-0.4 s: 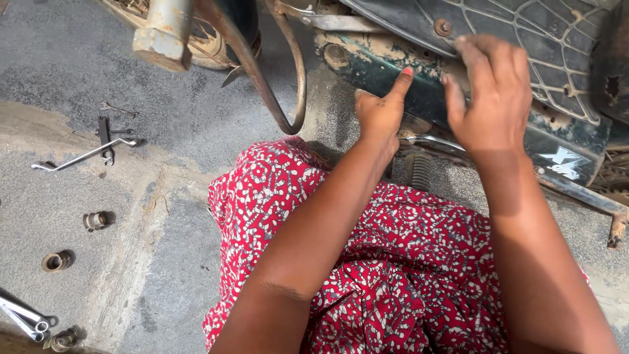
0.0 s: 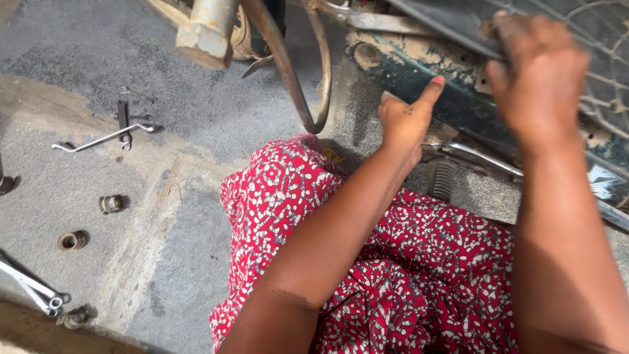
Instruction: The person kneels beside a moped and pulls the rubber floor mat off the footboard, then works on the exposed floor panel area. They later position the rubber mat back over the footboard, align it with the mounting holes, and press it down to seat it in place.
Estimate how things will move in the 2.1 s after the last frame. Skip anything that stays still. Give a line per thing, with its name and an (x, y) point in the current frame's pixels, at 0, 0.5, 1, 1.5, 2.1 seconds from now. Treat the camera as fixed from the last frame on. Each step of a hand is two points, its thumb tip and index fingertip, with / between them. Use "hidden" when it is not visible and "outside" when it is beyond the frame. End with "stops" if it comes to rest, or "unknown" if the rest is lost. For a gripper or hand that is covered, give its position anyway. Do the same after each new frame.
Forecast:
black rubber floor mat: (550, 44) (504, 26) (510, 34) (513, 35) (517, 36)
left hand: (439, 79)/(411, 83) (437, 82)/(404, 82) (461, 41)/(453, 24) (447, 18)/(466, 22) (437, 26)/(447, 44)
right hand: (495, 71)/(500, 28) (521, 64)/(515, 30) (536, 68)/(526, 39) (538, 52)/(531, 46) (536, 59)/(527, 42)

